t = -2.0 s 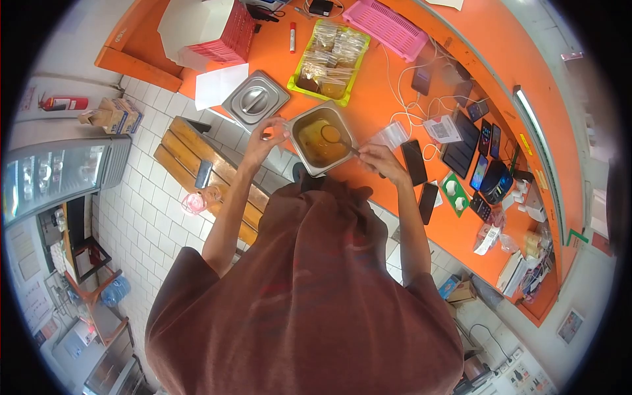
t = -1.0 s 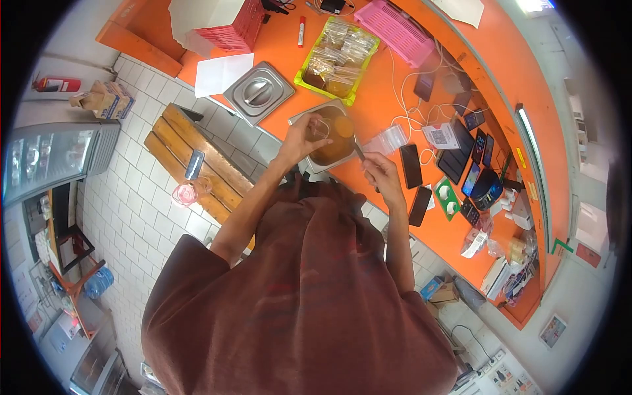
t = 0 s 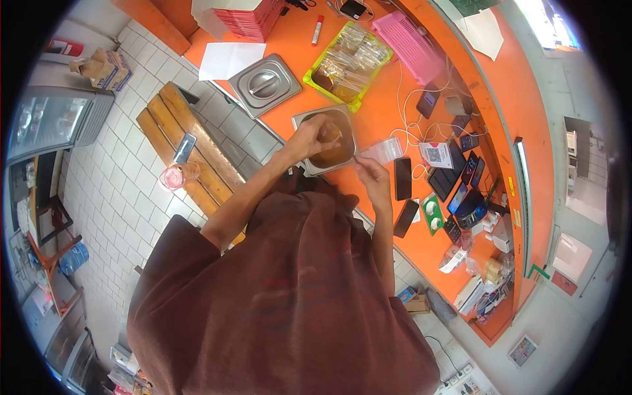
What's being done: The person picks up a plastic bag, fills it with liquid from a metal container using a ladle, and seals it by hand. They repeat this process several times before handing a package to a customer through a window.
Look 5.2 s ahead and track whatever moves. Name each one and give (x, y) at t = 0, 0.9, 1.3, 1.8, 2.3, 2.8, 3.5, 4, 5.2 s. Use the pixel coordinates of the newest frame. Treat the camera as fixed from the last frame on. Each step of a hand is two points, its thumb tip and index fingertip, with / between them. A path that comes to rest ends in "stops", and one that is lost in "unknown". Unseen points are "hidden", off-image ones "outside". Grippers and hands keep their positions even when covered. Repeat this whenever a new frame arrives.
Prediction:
small dark ladle: (351, 150) (336, 146) stops
small clear plastic bag: (329, 133) (326, 132) (331, 134) (334, 139) (335, 142) (343, 122) hidden hidden hidden
left hand: (337, 146)/(331, 121) (333, 144)/(329, 118) (332, 136)/(330, 120) (329, 138)/(330, 135) (335, 136)/(335, 134) (334, 119)/(332, 116) (276, 123)/(274, 120) (317, 126)/(314, 123) (368, 198)/(365, 199)
right hand: (356, 167)/(354, 158) (347, 153)/(352, 146) (348, 139)/(349, 133) (348, 143)/(349, 140) (345, 140)/(345, 140) (356, 122)/(358, 124) (402, 130)/(405, 131) (412, 150)/(412, 147) (410, 104)/(419, 100)

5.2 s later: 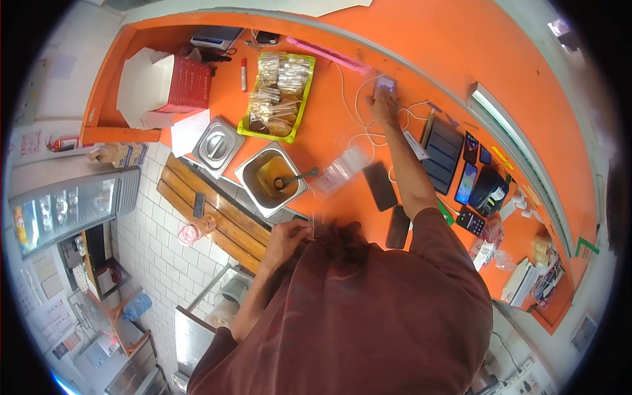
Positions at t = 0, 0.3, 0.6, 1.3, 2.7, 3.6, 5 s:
small clear plastic bag: (318, 221) (321, 210) (328, 206) (321, 216) (306, 216) (308, 210) (328, 228)
left hand: (310, 229)/(310, 229) (313, 219)/(313, 223) (336, 209)/(335, 210) (321, 221)/(320, 225) (309, 219)/(309, 227) (307, 222)/(304, 221) (329, 236)/(323, 237)
right hand: (366, 100)/(376, 90) (366, 109)/(371, 111) (334, 206)/(335, 201) (326, 224)/(327, 217) (310, 226)/(320, 223) (313, 220)/(309, 223) (333, 238)/(334, 242)

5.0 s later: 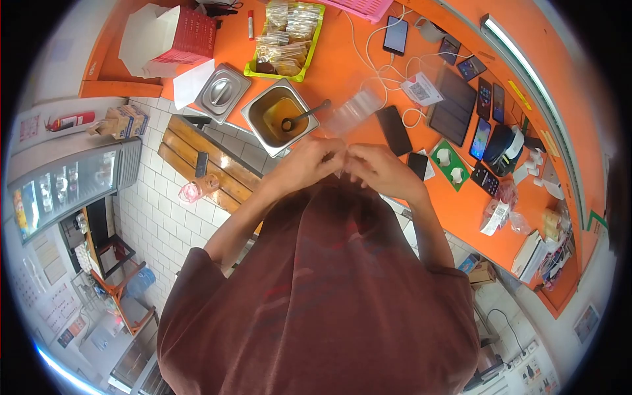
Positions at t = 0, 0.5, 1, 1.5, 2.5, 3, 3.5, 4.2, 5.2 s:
small dark ladle: (304, 115) (304, 115) (304, 115) (304, 115) (304, 115) (304, 115) (289, 106) (294, 117) (310, 123)
small clear plastic bag: (345, 150) (346, 151) (344, 153) (346, 162) (335, 153) (258, 158) (248, 155) (250, 153) (256, 154)
left hand: (346, 158)/(339, 161) (341, 169)/(338, 163) (346, 164)/(339, 166) (341, 175)/(341, 174) (332, 142)/(333, 140) (269, 167)/(264, 148) (250, 155)/(250, 147) (254, 154)/(251, 142) (270, 158)/(244, 128)
right hand: (350, 162)/(350, 168) (350, 163)/(350, 166) (350, 157)/(349, 170) (350, 169)/(350, 175) (343, 168)/(338, 159) (290, 111)/(300, 100) (303, 105)/(301, 104) (314, 123)/(304, 115) (263, 153)/(259, 149)

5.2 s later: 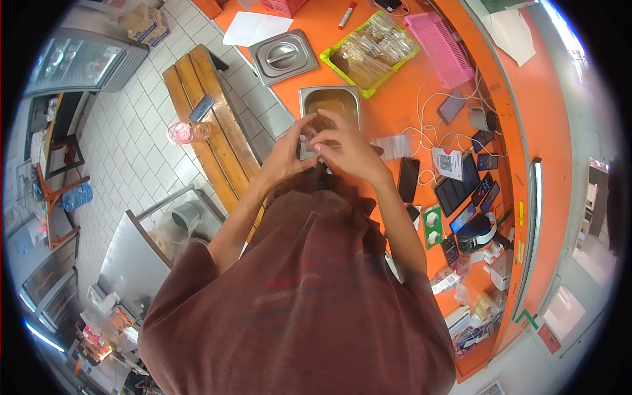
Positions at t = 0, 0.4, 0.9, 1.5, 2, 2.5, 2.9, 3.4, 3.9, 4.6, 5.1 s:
small dark ladle: (376, 150) (376, 150) (376, 150) (354, 125) (349, 130) (350, 135) (347, 140) (350, 144) (348, 153) (361, 142) (353, 151)
square steel sauce container: (331, 112) (331, 112) (331, 112) (337, 126) (342, 134) (345, 134) (347, 135) stops
small clear plastic bag: (309, 145) (322, 145) (289, 135) (299, 127) (305, 138) (307, 138) (310, 140) (311, 142) (315, 143) (313, 143) (316, 138)
left hand: (319, 156)/(313, 114) (326, 154)/(328, 125) (304, 135)/(290, 132) (312, 133)/(303, 124) (318, 143)/(310, 133) (317, 140)/(312, 132) (321, 143)/(315, 134) (324, 145)/(315, 135) (327, 146)/(321, 134) (324, 145)/(319, 134) (324, 141)/(318, 131)
right hand: (319, 149)/(315, 142) (319, 152)/(317, 136) (332, 128)/(339, 119) (368, 144)/(366, 136) (362, 148)/(356, 137) (364, 158)/(359, 144) (363, 163)/(358, 148) (364, 169)/(360, 153) (358, 171)/(355, 162) (371, 157)/(368, 153) (365, 168)/(362, 164)

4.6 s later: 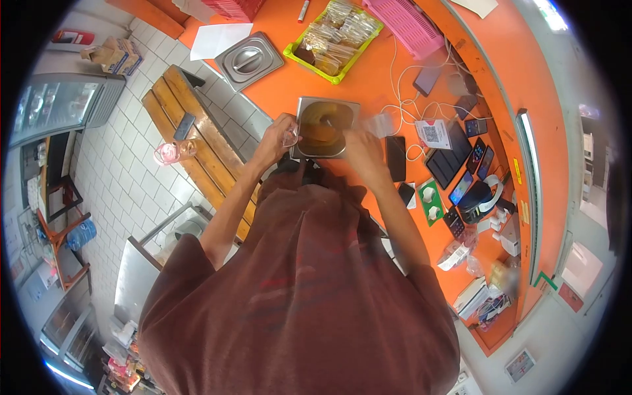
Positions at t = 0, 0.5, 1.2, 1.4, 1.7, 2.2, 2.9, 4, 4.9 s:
small dark ladle: (336, 127) (330, 138) (349, 145) (356, 139) (356, 135) (363, 128) (360, 129) (347, 129) (333, 124)
small clear plastic bag: (289, 137) (291, 132) (311, 114) (291, 115) (282, 120) (312, 115) (334, 115) (335, 115) (323, 113)
left hand: (301, 138)/(293, 128) (300, 134)/(291, 125) (311, 121)/(316, 107) (298, 124)/(295, 112) (294, 127)/(284, 113) (334, 128)/(317, 108) (353, 131)/(337, 110) (351, 129)/(339, 107) (336, 126)/(321, 107)
right hand: (349, 140)/(347, 138) (346, 153)/(344, 150) (356, 156)/(351, 155) (364, 156)/(358, 153) (366, 152)/(360, 145) (371, 150)/(367, 142) (369, 148)/(365, 139) (367, 152)/(364, 141) (336, 122)/(339, 113)

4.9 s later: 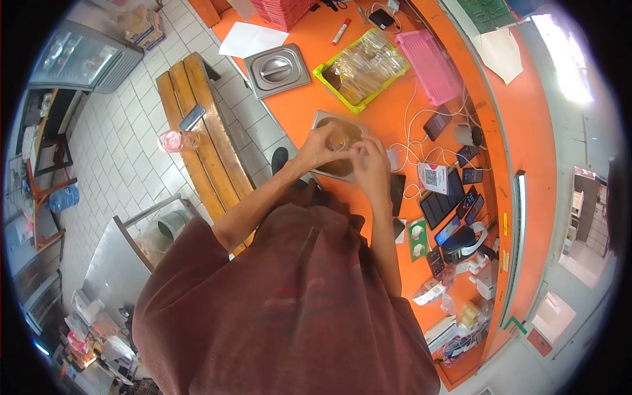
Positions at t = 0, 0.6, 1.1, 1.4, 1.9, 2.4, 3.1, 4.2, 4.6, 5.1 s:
small clear plastic bag: (342, 141) (348, 145) (352, 151) (355, 148) (356, 146) (357, 147) (363, 153) (353, 150) (348, 140) (356, 89)
left hand: (351, 156)/(340, 134) (348, 164)/(344, 119) (318, 129)/(339, 122) (223, 327)/(370, 256) (278, 381)/(354, 283) (346, 145)/(344, 110) (359, 146)/(355, 115) (351, 143)/(350, 113) (346, 128)/(339, 96) (264, 108)/(258, 101)
right hand: (353, 153)/(357, 145) (361, 157)/(362, 154) (366, 156)/(365, 152) (369, 157)/(368, 154) (366, 154)/(366, 152) (378, 152)/(376, 147) (376, 163)/(376, 161) (361, 150)/(362, 149) (356, 140)/(358, 139) (364, 89)/(367, 88)

